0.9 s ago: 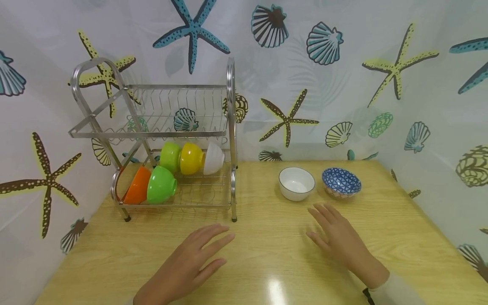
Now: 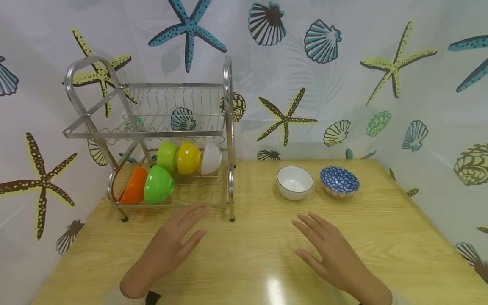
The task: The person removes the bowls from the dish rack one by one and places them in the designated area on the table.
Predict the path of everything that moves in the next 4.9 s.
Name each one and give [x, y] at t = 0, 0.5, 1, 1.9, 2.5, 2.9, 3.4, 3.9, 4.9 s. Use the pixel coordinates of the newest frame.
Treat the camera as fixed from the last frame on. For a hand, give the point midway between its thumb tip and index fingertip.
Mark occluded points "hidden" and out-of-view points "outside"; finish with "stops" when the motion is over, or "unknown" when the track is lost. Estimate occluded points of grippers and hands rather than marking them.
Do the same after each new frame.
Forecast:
left hand: [211, 216] [182, 187] [165, 179] [157, 180] [157, 187] stops
right hand: [293, 231] [290, 234] [288, 235] stops

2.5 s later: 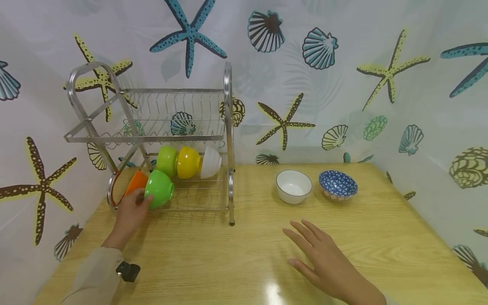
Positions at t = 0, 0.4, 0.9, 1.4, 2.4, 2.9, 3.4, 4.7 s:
bright green plastic bowl: [159, 189] [159, 189] [159, 189] [159, 189] [161, 185] [166, 184] [170, 185] [189, 200]
left hand: [157, 191] [157, 191] [158, 191] [157, 191] [158, 188] [164, 189] [167, 192] [182, 212]

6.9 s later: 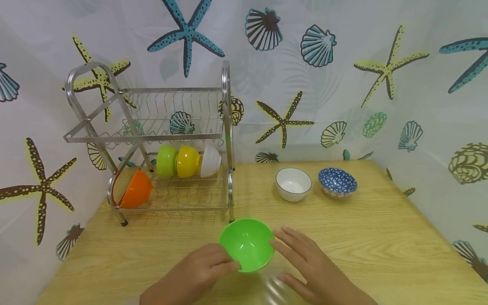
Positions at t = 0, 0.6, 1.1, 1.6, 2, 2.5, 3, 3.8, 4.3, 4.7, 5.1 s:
bright green plastic bowl: [247, 245] [252, 256] [255, 259] [255, 258] [254, 256] [256, 252] [264, 238] [291, 216] [296, 218] stops
left hand: [236, 262] [247, 289] [250, 292] [250, 291] [249, 289] [249, 280] [243, 258] [226, 245] [227, 247] stops
right hand: [276, 251] [267, 269] [271, 271] [274, 272] [271, 274] [271, 267] [280, 256] [297, 233] stops

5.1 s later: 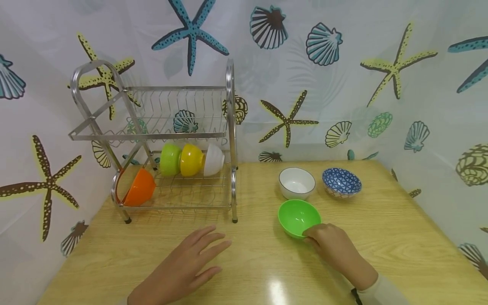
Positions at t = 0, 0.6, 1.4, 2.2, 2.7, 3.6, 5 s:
left hand: [229, 250] [230, 252] [222, 234] [178, 189] [159, 182] [142, 186] [143, 189]
right hand: [303, 235] [298, 229] [292, 234] [290, 239] [289, 241] stops

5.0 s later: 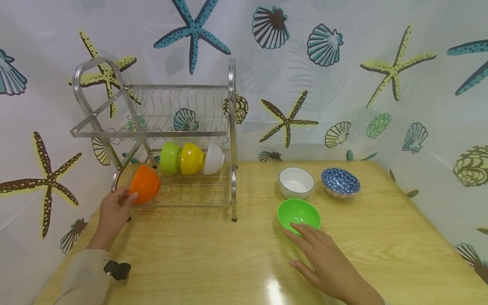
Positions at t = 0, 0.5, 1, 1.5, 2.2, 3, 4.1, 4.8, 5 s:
orange plastic bowl: [144, 185] [147, 182] [153, 182] [158, 186] [175, 196] [211, 225] [247, 248] [258, 253] [262, 254]
left hand: [143, 188] [146, 188] [150, 189] [154, 194] [170, 204] [204, 238] [242, 270] [255, 279] [257, 283]
right hand: [285, 240] [285, 240] [285, 240] [285, 240] [284, 240] [285, 241] [276, 251] [273, 261] [273, 263]

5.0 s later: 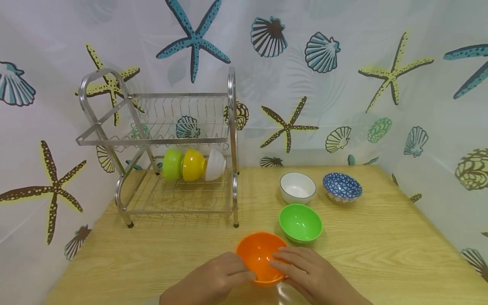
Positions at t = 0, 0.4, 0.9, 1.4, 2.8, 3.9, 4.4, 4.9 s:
orange plastic bowl: [262, 258] [264, 257] [265, 255] [266, 250] [300, 220] stops
left hand: [258, 288] [259, 286] [257, 277] [257, 270] [241, 235] [239, 226] [232, 204] [221, 177]
right hand: [274, 268] [277, 272] [280, 269] [283, 264] [309, 233] [302, 231] [302, 237] [305, 239]

